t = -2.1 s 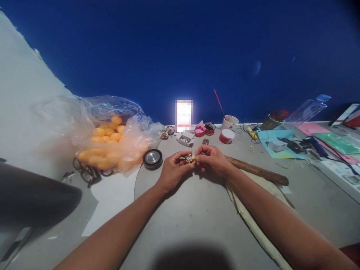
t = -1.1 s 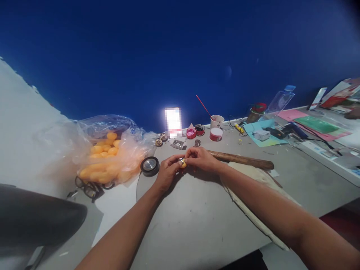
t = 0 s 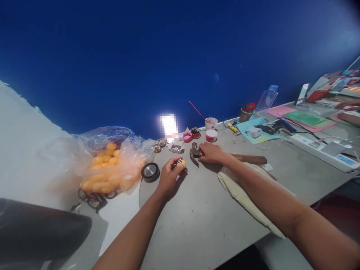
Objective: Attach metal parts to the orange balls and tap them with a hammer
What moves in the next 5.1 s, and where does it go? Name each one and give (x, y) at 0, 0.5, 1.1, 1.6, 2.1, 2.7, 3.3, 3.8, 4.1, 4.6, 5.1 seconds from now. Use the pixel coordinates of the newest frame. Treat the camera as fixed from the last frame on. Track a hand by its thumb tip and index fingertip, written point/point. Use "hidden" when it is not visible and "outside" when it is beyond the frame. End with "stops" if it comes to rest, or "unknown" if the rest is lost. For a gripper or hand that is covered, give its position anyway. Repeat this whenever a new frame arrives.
claw hammer with wooden handle: (227, 156) (230, 157) (218, 154) (217, 153) stops
left hand: (185, 165)/(182, 159) (185, 167)/(179, 159) (183, 167)/(181, 162) (184, 168)/(182, 164) (183, 169)/(183, 165) (185, 170)/(184, 171) stops
right hand: (200, 159)/(200, 151) (196, 149)/(199, 148) (186, 161)/(186, 158) (186, 159)/(188, 154) (189, 160)/(193, 158) stops

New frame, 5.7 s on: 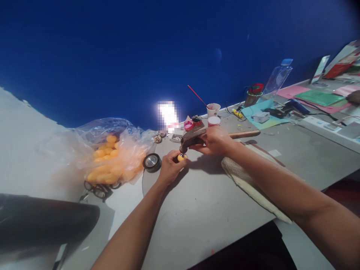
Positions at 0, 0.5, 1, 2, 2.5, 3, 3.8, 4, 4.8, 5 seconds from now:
orange ball with metal fittings: (182, 157) (182, 158) (182, 157) (181, 159) (183, 158) (182, 159) (180, 155) (179, 155) (173, 155) (171, 160)
claw hammer with wooden handle: (221, 137) (222, 138) (220, 138) (221, 138) (222, 136) (221, 136) (228, 133) (233, 128) (233, 143) (233, 142)
left hand: (187, 161)/(186, 160) (188, 162)/(187, 160) (188, 162)/(187, 160) (188, 162)/(187, 160) (188, 162)/(188, 160) (188, 162)/(187, 160) (185, 157)/(184, 149) unknown
right hand: (190, 147)/(195, 144) (190, 149)/(197, 146) (189, 149)/(197, 146) (190, 150)/(198, 146) (190, 148)/(197, 145) (190, 149)/(196, 145) (195, 141)/(201, 139) (202, 140)/(205, 137) (195, 140)/(197, 141) (191, 148)/(192, 149)

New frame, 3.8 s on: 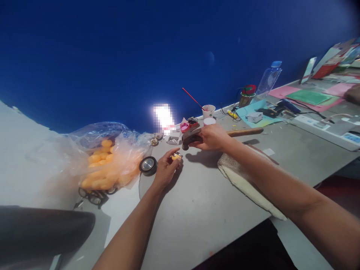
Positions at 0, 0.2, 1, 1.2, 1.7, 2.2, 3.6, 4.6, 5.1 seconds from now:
orange ball with metal fittings: (177, 157) (175, 158) (169, 158) (168, 163) (174, 156) stops
claw hammer with wooden handle: (222, 134) (228, 129) (228, 143) stops
right hand: (191, 143)/(197, 140) (198, 141)/(201, 138) (191, 142)/(193, 142) (187, 150)/(189, 151) (187, 154)/(189, 154) (187, 154)/(189, 155) (187, 154)/(188, 156) (187, 152)/(187, 152) (176, 136)/(175, 137)

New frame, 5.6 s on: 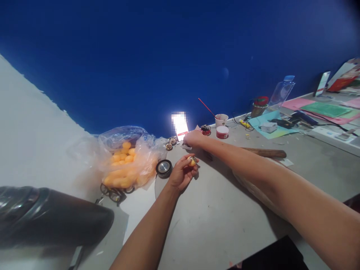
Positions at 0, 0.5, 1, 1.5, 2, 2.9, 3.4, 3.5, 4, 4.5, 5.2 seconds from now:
tiny metal pin: hidden hidden hidden hidden (186, 141) (201, 155) stops
left hand: (193, 159)/(193, 156) (193, 160)/(193, 155) (193, 159)/(193, 155) (193, 159)/(193, 155) (190, 155)/(192, 152) (197, 161)/(192, 152) (200, 162)/(194, 153) stops
right hand: (187, 143)/(187, 143) (188, 144)/(187, 143) (185, 144)/(187, 143) (184, 144)/(185, 144) (189, 143)/(188, 145) (202, 156)/(201, 155) (199, 158)/(200, 157) stops

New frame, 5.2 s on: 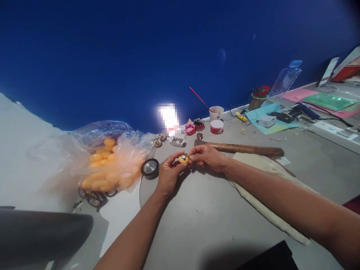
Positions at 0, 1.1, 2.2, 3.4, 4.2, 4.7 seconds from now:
orange ball with metal fittings: (183, 158) (184, 160) (184, 161) (184, 161) (177, 160) (177, 162)
claw hammer with wooden handle: (237, 149) (237, 149) (237, 149) (237, 149) (237, 151) (225, 153)
left hand: (189, 163)/(183, 152) (190, 164)/(185, 153) (190, 164)/(187, 156) (192, 165)/(188, 153) (185, 162)/(179, 153) (186, 164)/(184, 161)
right hand: (188, 160)/(189, 158) (188, 160)/(189, 159) (187, 163)/(188, 160) (188, 155)/(191, 156) (203, 142)/(205, 141) (191, 157)/(192, 151)

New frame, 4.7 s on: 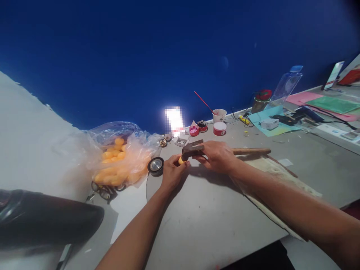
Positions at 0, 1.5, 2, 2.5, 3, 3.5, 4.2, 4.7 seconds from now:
right hand: (195, 156)/(195, 151) (196, 152)/(201, 150) (196, 152)/(201, 151) (196, 151)/(201, 150) (196, 151)/(202, 150) (195, 154)/(199, 151) (197, 148)/(202, 146) (197, 148)/(202, 147)

